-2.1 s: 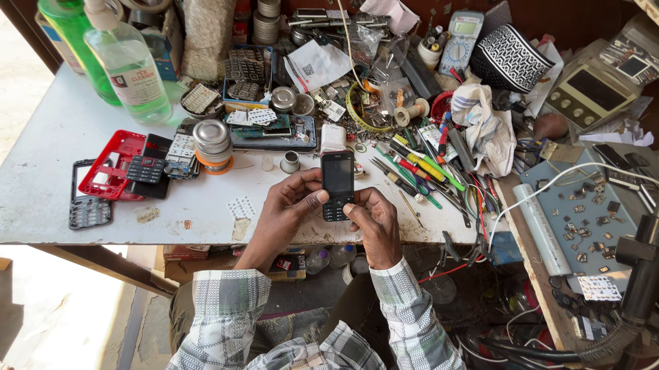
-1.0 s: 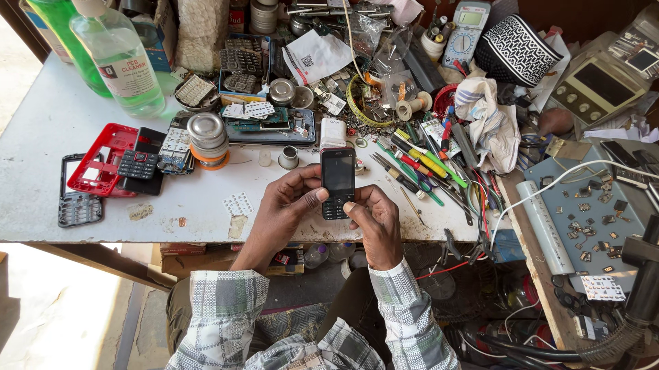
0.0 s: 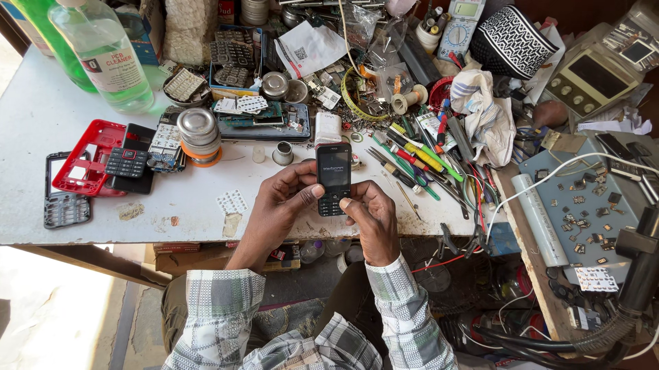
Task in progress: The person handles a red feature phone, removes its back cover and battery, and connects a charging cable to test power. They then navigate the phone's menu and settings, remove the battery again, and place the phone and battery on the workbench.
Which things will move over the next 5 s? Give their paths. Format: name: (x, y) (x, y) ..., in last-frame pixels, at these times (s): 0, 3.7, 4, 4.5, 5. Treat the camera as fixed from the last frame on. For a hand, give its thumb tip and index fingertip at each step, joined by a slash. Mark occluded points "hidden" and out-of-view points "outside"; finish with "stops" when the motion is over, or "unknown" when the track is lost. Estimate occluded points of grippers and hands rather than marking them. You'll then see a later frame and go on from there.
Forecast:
red and black feature phone: (334, 179) hidden (319, 178) (329, 188) (329, 192)
black smartphone: hidden outside outside (372, 294) (368, 285)
right hand: (346, 200)/(345, 198) outside outside (364, 321)/(399, 286) (355, 314)/(397, 278)

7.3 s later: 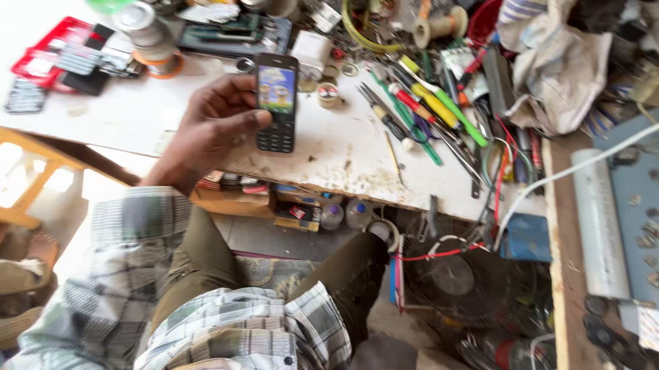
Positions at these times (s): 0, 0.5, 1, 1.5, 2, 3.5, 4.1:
red and black feature phone: (277, 104) (279, 103) (268, 97) (234, 84) (226, 76) (229, 79) (233, 81)
left hand: (255, 120)/(258, 94) (263, 117)/(266, 88) (254, 111)/(258, 86) (222, 99)/(230, 71) (206, 87)/(218, 65) stops

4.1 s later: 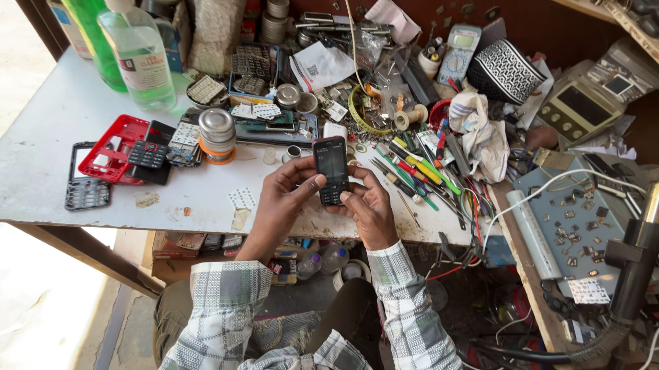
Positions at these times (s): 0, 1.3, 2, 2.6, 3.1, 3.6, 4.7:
right hand: (344, 194)/(344, 167) (337, 201)/(342, 167) (344, 199)/(342, 169) (332, 204)/(341, 166) (332, 203)/(340, 165) (338, 203)/(340, 168) (331, 208)/(341, 166)

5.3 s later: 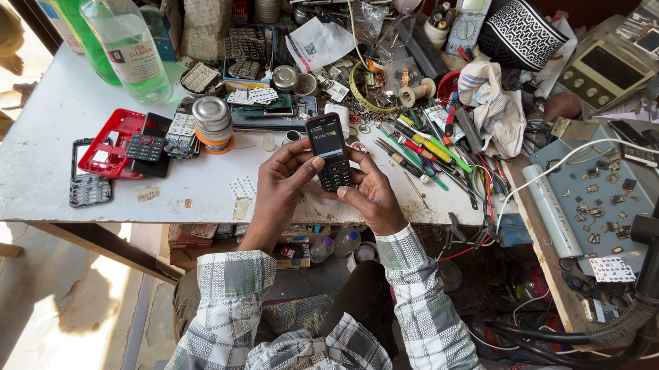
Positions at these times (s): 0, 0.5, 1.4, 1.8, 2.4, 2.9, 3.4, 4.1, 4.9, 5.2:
right hand: (340, 188)/(341, 147) (340, 188)/(341, 147) (348, 178)/(340, 152) (346, 173)/(338, 160) (347, 174)/(338, 160) (346, 170)/(340, 152) (347, 168)/(340, 150) (346, 173)/(339, 157) stops

